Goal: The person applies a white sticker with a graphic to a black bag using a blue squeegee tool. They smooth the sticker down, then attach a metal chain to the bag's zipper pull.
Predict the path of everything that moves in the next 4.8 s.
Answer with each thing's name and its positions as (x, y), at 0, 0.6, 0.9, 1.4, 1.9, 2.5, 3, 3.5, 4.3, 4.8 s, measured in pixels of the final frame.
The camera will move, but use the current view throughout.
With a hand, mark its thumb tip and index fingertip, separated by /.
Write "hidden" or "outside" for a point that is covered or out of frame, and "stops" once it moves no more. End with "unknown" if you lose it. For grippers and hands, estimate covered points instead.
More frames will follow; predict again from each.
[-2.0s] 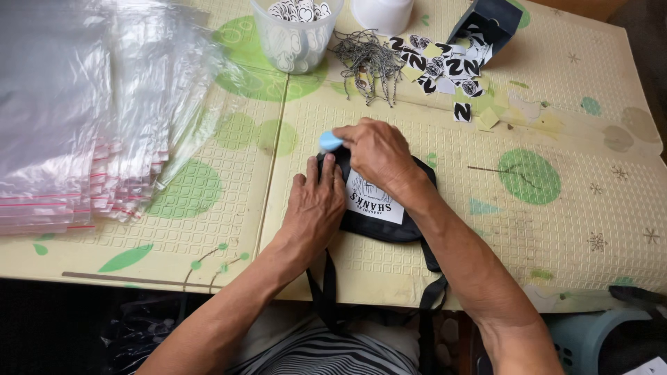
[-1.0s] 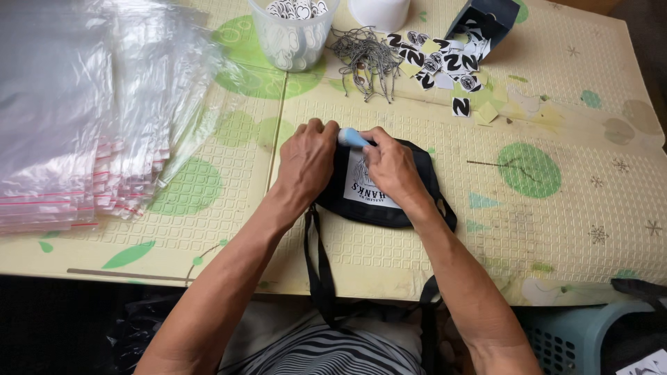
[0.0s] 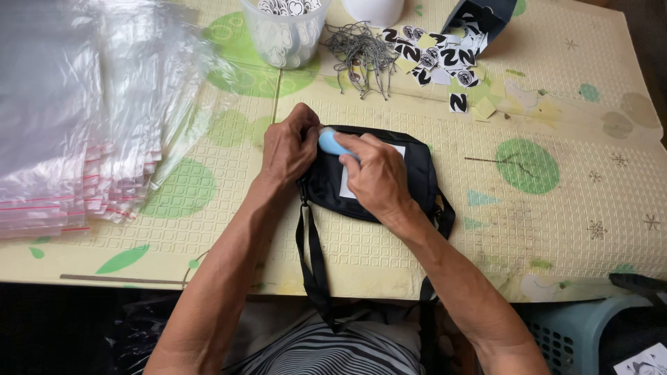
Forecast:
light blue brush tool: (342, 147) (462, 148) (378, 143) (341, 224) (337, 181) (342, 186) (359, 238) (348, 206) (387, 159) (394, 195)
left hand: (316, 128)/(315, 125) (320, 128)/(318, 124) (320, 125)/(319, 123) (323, 126)/(319, 119) (322, 127)/(320, 120) (310, 181)/(303, 170) (304, 182)/(311, 169) (307, 185)/(319, 168) (334, 194)/(316, 166) (347, 203)/(316, 168)
right hand: (342, 155)/(334, 135) (470, 164)/(464, 157) (382, 147)/(370, 127) (349, 222)/(326, 214) (341, 184)/(323, 173) (346, 189)/(332, 179) (362, 231)/(343, 237) (354, 207)/(336, 198) (387, 168)/(376, 153) (399, 200)/(388, 196)

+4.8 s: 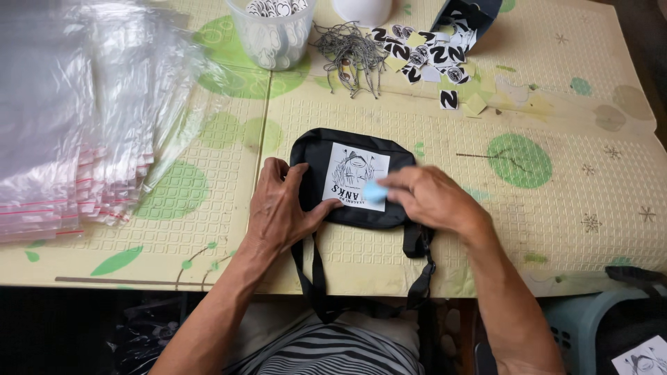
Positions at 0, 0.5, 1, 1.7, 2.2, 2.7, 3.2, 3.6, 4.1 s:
light blue brush tool: (384, 192) (389, 217) (427, 164) (377, 157) (423, 223) (409, 227) (431, 179) (463, 162) (465, 160)
left hand: (336, 201)/(305, 167) (340, 205)/(305, 166) (340, 206)/(304, 167) (340, 206)/(304, 168) (341, 205)/(304, 167) (330, 197)/(304, 167) (331, 198)/(305, 167) (325, 187)/(305, 161) (291, 191)/(295, 169)
right hand: (388, 197)/(378, 193) (394, 216)/(375, 211) (432, 167)/(422, 163) (376, 163)/(366, 150) (429, 217)/(414, 213) (416, 233)/(401, 225) (432, 190)/(424, 178) (458, 169)/(462, 153) (459, 171)/(468, 152)

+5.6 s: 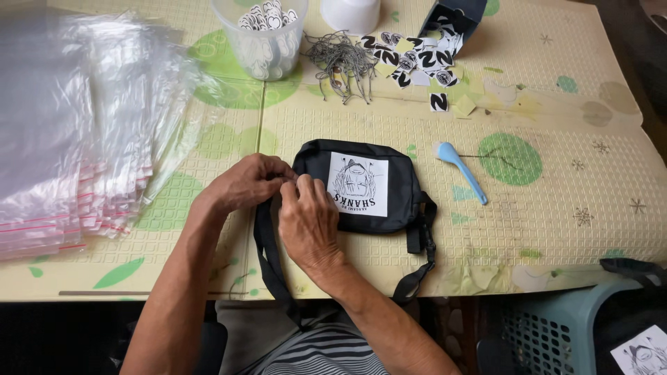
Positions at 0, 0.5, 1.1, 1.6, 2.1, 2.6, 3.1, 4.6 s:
black shoulder bag with white graphic patch: (356, 186) (357, 187) (356, 187) (356, 188) (355, 187) (351, 178) (351, 173) (357, 176)
left hand: (287, 185)/(297, 190) (291, 186)/(297, 191) (287, 185)/(296, 191) (285, 184)/(295, 190) (289, 185)/(298, 186) (286, 177)/(294, 174) (273, 189)/(274, 175) (383, 187)/(379, 187)
right hand: (291, 202)/(289, 197) (292, 201)/(294, 199) (289, 200)/(293, 196) (286, 206)/(284, 201) (301, 222)/(298, 210) (348, 229)/(344, 220) (326, 237)/(329, 235) (382, 214)/(381, 204)

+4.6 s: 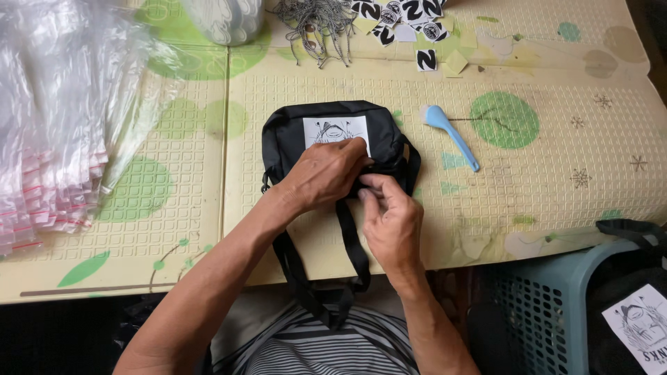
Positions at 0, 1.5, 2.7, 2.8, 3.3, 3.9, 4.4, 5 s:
left hand: (364, 160)/(360, 160) (374, 160)/(363, 164) (373, 167)/(365, 168) (377, 172)/(370, 174) (349, 181)/(357, 155) (353, 169)/(355, 155) (352, 181)/(359, 156) (356, 180)/(362, 159)
right hand: (364, 189)/(363, 179) (383, 165)/(402, 123) (384, 168)/(392, 145) (383, 171)/(395, 148) (381, 151)/(400, 143) (372, 177)/(369, 180) (380, 151)/(403, 137) (376, 184)/(379, 184)

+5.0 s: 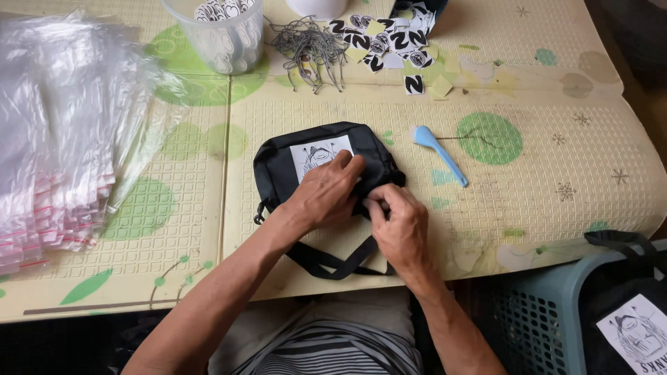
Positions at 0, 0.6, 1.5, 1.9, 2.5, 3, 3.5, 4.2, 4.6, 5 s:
left hand: (350, 196)/(355, 176) (359, 198)/(358, 180) (348, 199)/(351, 181) (340, 195)/(348, 176) (333, 193)/(347, 173) (331, 194)/(346, 176) (337, 192)/(344, 184) (333, 196)/(336, 186) (336, 198)/(337, 190) (335, 191)/(337, 188)
right hand: (369, 199)/(372, 200) (377, 185)/(400, 157) (375, 171)/(380, 147) (372, 171)/(377, 145) (375, 177)/(387, 145) (364, 177)/(387, 149) (363, 194)/(386, 146) (376, 168)/(391, 152) (375, 189)/(401, 155) (395, 200)/(402, 205)

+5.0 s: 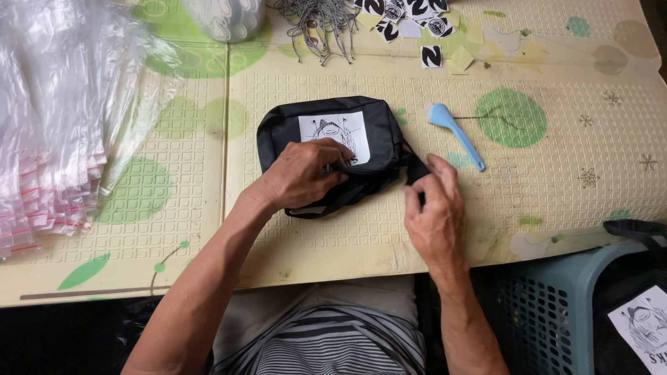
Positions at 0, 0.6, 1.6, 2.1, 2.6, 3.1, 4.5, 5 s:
left hand: (344, 176)/(346, 173) (347, 176)/(345, 175) (351, 178)/(344, 174) (365, 189)/(345, 182) (331, 175)/(350, 180) (329, 179)/(349, 175) (327, 190)/(326, 185) (321, 191)/(317, 193)
right hand: (407, 186)/(415, 193) (352, 198)/(353, 189) (388, 166)/(387, 177) (396, 176)/(399, 179) (338, 187)/(341, 188) (322, 204)/(339, 200) (333, 194)/(348, 191) (354, 189)/(353, 195)

